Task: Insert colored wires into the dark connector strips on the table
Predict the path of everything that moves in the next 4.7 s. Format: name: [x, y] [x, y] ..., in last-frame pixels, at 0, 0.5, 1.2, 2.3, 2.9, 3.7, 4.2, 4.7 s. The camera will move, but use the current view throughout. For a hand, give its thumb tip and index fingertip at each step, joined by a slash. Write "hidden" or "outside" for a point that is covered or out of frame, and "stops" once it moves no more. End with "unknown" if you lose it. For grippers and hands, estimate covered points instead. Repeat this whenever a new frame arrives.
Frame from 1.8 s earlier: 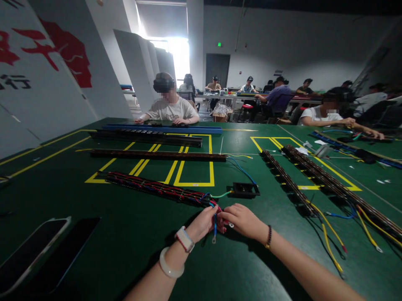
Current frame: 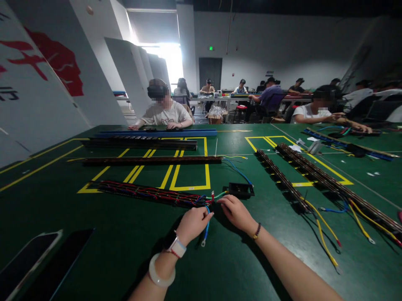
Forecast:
dark connector strip with red wiring and tethered black end cap: [154, 192] [149, 194] [139, 197] [125, 169] stops
dark connector strip with yellow and blue wires: [309, 171] [309, 171] [309, 171] [309, 171] [309, 171] [314, 171] [317, 171] [213, 180]
left hand: [212, 212]/[206, 222] [189, 195]/[191, 193] [193, 197]/[191, 188] [185, 195]/[182, 184] [193, 196]/[188, 184] [193, 197]/[191, 186] [194, 199]/[193, 187] [228, 253]/[239, 251]
right hand: [224, 206]/[218, 203] [200, 216]/[195, 197] [203, 199]/[212, 194] [165, 173]/[170, 167] [303, 180]/[303, 174] unknown

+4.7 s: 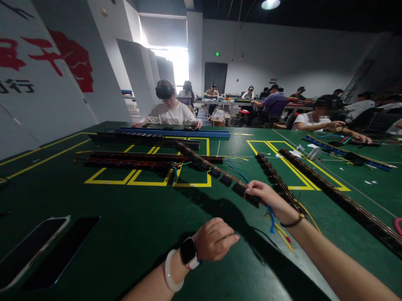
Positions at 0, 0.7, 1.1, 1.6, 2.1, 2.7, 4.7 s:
dark connector strip with yellow and blue wires: [218, 173] [162, 196] [164, 197] [169, 199] [169, 198] [168, 199] [160, 198]
left hand: [227, 242]/[238, 241] [230, 261]/[239, 248] [207, 202]/[212, 216] [223, 215]/[218, 227] [227, 217]/[225, 227] [223, 210]/[227, 214] unknown
right hand: [246, 191]/[250, 191] [194, 209]/[196, 203] [217, 211]/[221, 204] [217, 223]/[223, 214] [225, 216]/[223, 213] [225, 211]/[222, 213] [219, 199]/[218, 206]

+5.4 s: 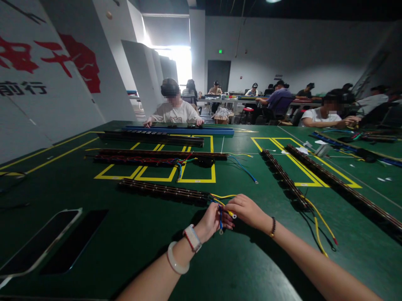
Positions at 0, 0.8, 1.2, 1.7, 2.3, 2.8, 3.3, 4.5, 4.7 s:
left hand: [218, 203]/[231, 209] [225, 209]/[232, 213] [225, 207]/[227, 211] [221, 213]/[213, 225] [212, 203]/[208, 214] [203, 187]/[202, 187] [222, 207]/[219, 208] [225, 200]/[227, 203] [222, 201]/[223, 203]
right hand: [231, 211]/[224, 210] [193, 192]/[190, 188] [230, 198]/[226, 195] [232, 200]/[226, 197] [232, 197]/[227, 195] [231, 199]/[227, 198] [230, 200]/[227, 198] [227, 211]/[221, 205] [223, 214]/[217, 207]

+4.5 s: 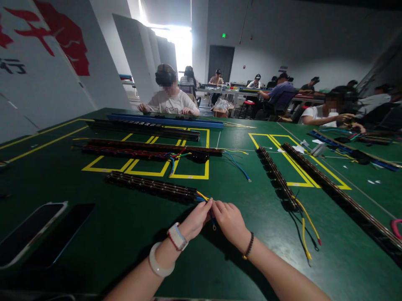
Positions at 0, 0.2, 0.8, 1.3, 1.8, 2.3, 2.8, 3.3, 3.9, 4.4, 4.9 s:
left hand: [215, 200]/[217, 202] [212, 200]/[214, 202] [212, 201]/[215, 205] [208, 203]/[210, 208] [211, 202]/[213, 206] [209, 203]/[213, 204] [208, 201]/[215, 201] [208, 202]/[210, 204] [201, 209]/[197, 215] [194, 192]/[192, 202] [194, 189]/[193, 188]
right hand: [217, 210]/[211, 204] [213, 213]/[208, 206] [221, 210]/[216, 209] [219, 189]/[214, 188] [222, 211]/[212, 205] [206, 198]/[203, 196] [179, 188]/[174, 186] [213, 192]/[208, 187] [217, 193]/[216, 192] stops

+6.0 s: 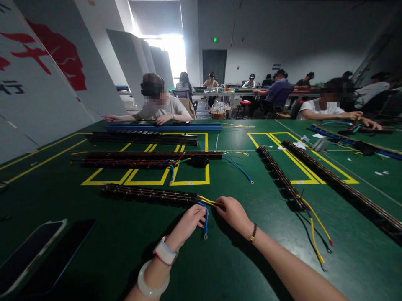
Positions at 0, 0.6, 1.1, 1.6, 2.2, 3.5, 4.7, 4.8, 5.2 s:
left hand: [205, 210]/[207, 212] [210, 211]/[212, 209] [207, 208]/[210, 212] [210, 206]/[213, 209] [209, 206]/[210, 210] [205, 202]/[207, 211] [204, 201]/[213, 206] [201, 202]/[211, 205] [208, 208]/[211, 207]
right hand: [218, 207]/[216, 205] [215, 211]/[215, 206] [217, 207]/[215, 205] [216, 216]/[208, 212] [208, 226]/[209, 216] [224, 200]/[217, 200] [212, 217]/[203, 214] [212, 205]/[205, 202] [187, 191]/[182, 187]

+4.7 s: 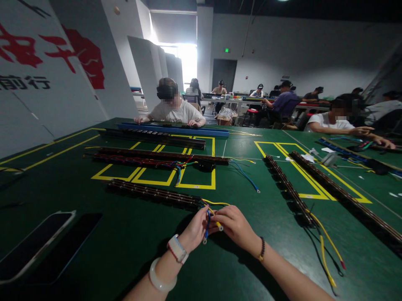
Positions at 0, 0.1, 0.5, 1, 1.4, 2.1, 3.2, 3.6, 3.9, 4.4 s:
left hand: [211, 206]/[220, 212] [208, 207]/[218, 211] [215, 214]/[217, 212] [215, 212]/[219, 208] [214, 213]/[216, 214] [208, 217]/[205, 219] [198, 202]/[196, 202] [201, 201]/[195, 192] [206, 205]/[208, 200] [209, 211]/[207, 216]
right hand: [219, 223]/[210, 219] [220, 211]/[213, 207] [195, 194]/[191, 190] [188, 200]/[182, 193] [216, 201]/[212, 194] [225, 204]/[222, 203] stops

